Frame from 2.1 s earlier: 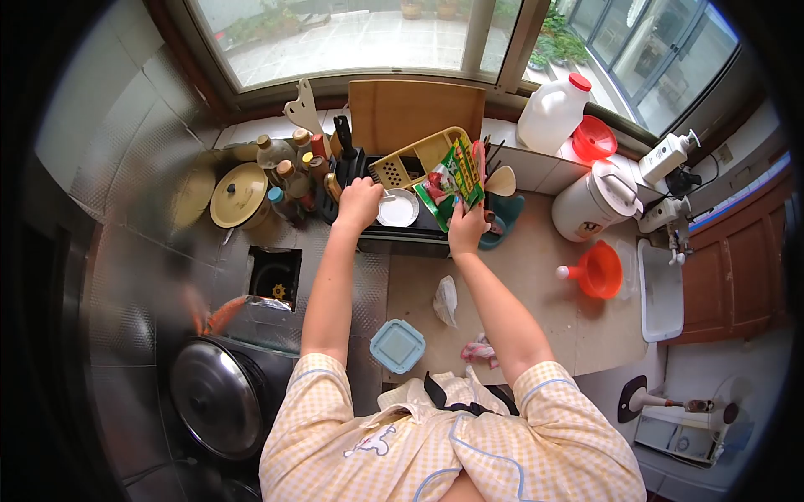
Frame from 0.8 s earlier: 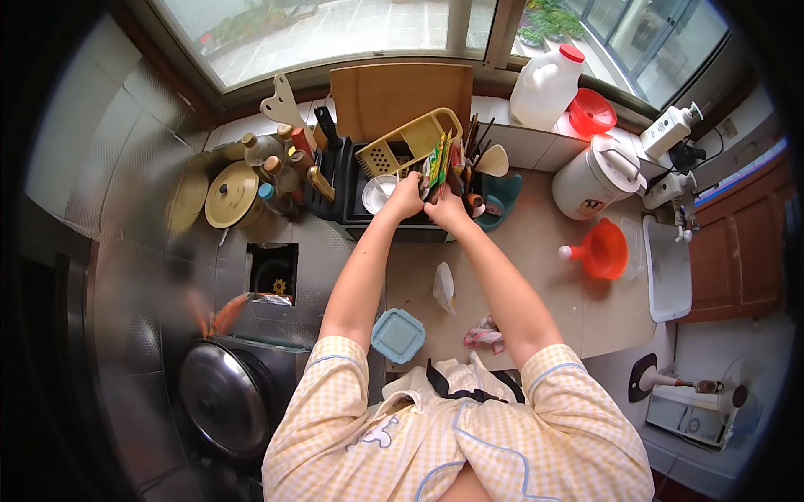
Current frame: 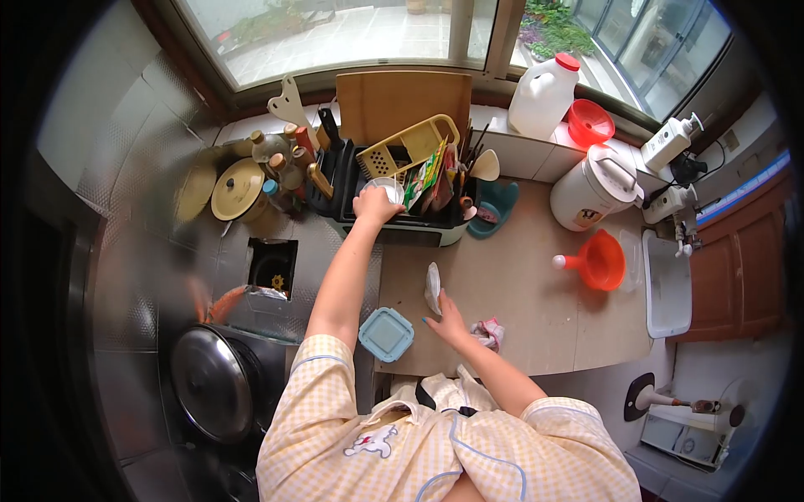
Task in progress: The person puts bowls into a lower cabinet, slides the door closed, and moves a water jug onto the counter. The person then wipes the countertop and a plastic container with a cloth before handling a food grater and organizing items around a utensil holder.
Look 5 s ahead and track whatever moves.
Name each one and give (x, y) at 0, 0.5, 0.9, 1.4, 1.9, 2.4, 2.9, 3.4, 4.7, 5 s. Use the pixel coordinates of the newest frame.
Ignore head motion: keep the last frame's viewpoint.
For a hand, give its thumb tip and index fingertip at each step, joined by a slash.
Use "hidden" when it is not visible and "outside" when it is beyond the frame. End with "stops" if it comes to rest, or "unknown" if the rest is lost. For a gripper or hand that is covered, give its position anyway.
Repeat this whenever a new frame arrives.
white plastic pouch: (433, 289) (435, 266) (404, 163) (390, 169) (396, 175) stops
small white dish: (383, 192) (372, 189) (368, 180) (363, 186) (371, 187) (371, 190) stops
left hand: (402, 209)/(381, 200) (388, 204)/(377, 188) (373, 195)/(369, 193) (373, 200)/(373, 203) (379, 203)/(375, 199) (375, 208)/(368, 211) (400, 240)/(401, 234) (371, 174)/(364, 165) (406, 152)/(400, 162) (409, 156)/(407, 165)
right hand: (426, 321)/(444, 288) (439, 294)/(440, 291) (404, 198)/(406, 178) (392, 204)/(402, 193) (402, 228)/(412, 216) (413, 275)/(411, 272) (427, 248)/(427, 235) (423, 240)/(424, 246) (408, 147)/(413, 135) (414, 149)/(419, 135)

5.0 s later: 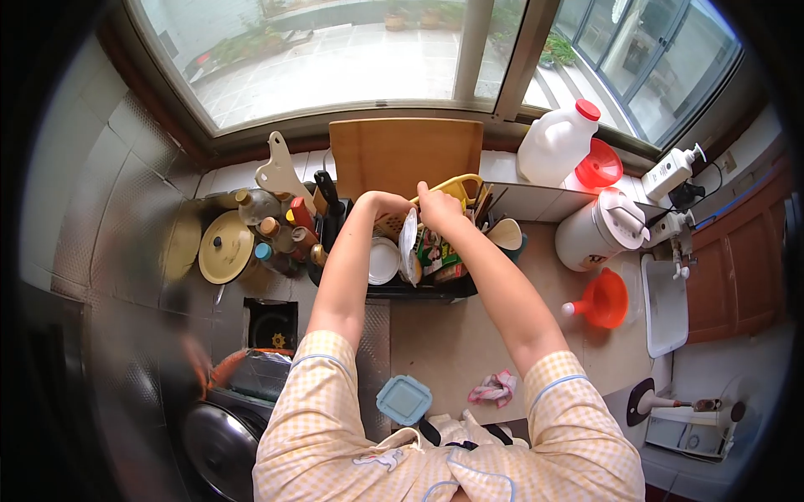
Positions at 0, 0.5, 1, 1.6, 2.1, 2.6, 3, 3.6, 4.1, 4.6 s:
yellow grater: (425, 205) (432, 201) (439, 196) (423, 176) (365, 161) (431, 320) (485, 373) (489, 390) (485, 382) (484, 377)
grater blade insert: hidden hidden hidden hidden hidden (508, 320) (509, 383) (497, 407) (494, 402) (491, 392)
white plastic spoons: hidden hidden hidden hidden hidden (519, 361) (513, 414) hidden hidden hidden
left hand: (417, 217)/(413, 224) (417, 217)/(419, 222) (426, 218)/(423, 223) (415, 208)/(416, 196) (353, 174)/(376, 162) (417, 328)/(423, 341) (479, 390)/(480, 373) (494, 408)/(489, 393) (474, 392)/(481, 380) (470, 387)/(479, 381)
right hand: (424, 211)/(428, 195) (422, 216)/(423, 198) (424, 206)/(424, 185) (433, 249)/(428, 241) (416, 228)/(420, 228) (516, 327)/(518, 297) (518, 388)/(520, 375) (503, 416)/(500, 413) (510, 405)/(502, 402) (507, 397)/(505, 391)

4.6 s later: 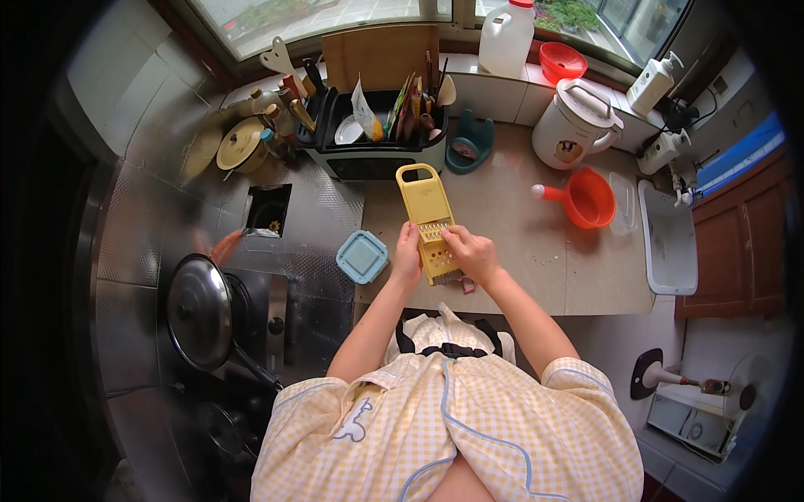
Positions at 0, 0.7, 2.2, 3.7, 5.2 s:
yellow grater: (430, 222) (427, 226) (420, 227) (404, 201) (385, 65)
grater blade insert: (433, 232) (431, 241) (424, 236) (406, 216) (374, 68)
white plastic spoons: hidden hidden hidden (441, 246) (432, 181)
left hand: (412, 225)/(423, 223) (405, 225)/(421, 222) (399, 227)/(413, 224) (394, 219)/(393, 213) (369, 57)/(375, 54)
right hand: (453, 246)/(446, 231) (446, 253)/(443, 240) (441, 247)/(437, 238) (424, 220)/(428, 214) (433, 154)/(428, 154)

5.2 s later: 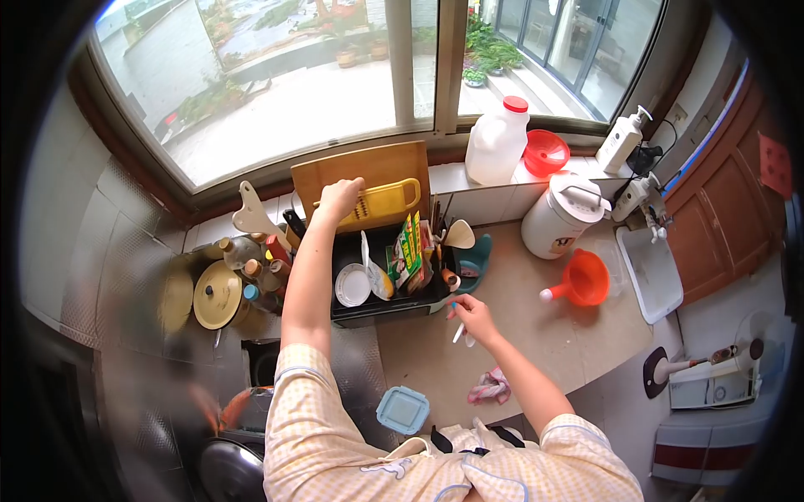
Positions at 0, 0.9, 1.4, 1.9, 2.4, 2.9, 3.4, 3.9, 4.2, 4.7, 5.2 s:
white plastic pouch: (376, 269) (376, 269) (377, 256) (384, 260) (388, 261) (391, 264) (391, 264) (391, 264) (391, 264) (391, 264) (414, 250)
small white dish: (353, 285) (356, 279) (357, 273) (358, 259) (357, 259) (364, 259) (366, 266) (366, 266) (366, 266) hidden hidden
white plastic spoons: (462, 333) (436, 363) (421, 340) (404, 315) (412, 322) (420, 330) (445, 403) (443, 415) (415, 370) (361, 300) (386, 297)
square container with blue lid: (403, 409) (403, 409) (403, 409) (403, 409) (403, 409) (403, 409) (403, 409) (397, 403) (362, 336) (353, 249) (360, 243)
left hand: (355, 193)/(361, 187) (362, 288)/(350, 269) (368, 286)/(363, 285) (368, 279)/(367, 278) (352, 279)/(352, 280) (373, 275)/(368, 266) (364, 342)/(361, 337) (392, 411)/(376, 409) (358, 353)/(332, 345) (340, 260)/(326, 252) (350, 252)/(335, 250)
right hand: (457, 305)/(450, 303) (424, 344)/(422, 343) (380, 289)/(387, 284) (391, 291)/(395, 283) (401, 287)/(404, 281) (406, 302)/(419, 291) (425, 391)/(428, 384) (419, 400)/(416, 393) (395, 342)/(389, 340) (359, 269)/(369, 267) (381, 277)/(381, 275)

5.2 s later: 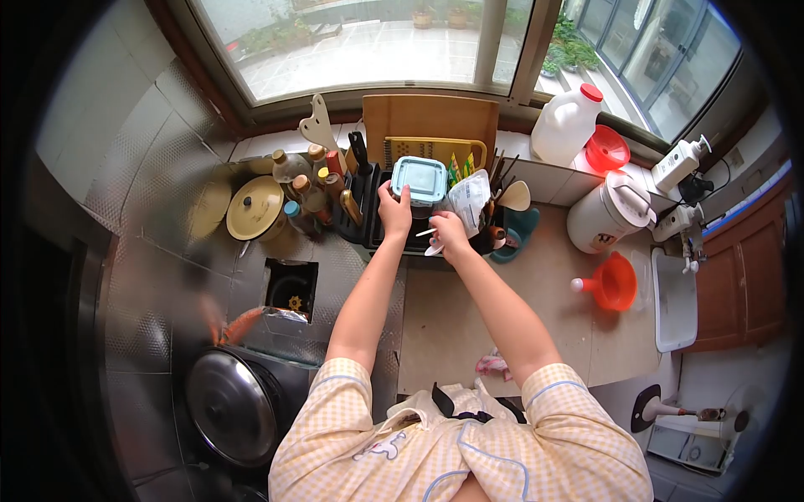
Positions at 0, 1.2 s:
white plastic pouch: (469, 201) (465, 185)
square container with blue lid: (418, 181) (391, 188)
left hand: (406, 186)/(391, 182) (367, 203)/(369, 207)

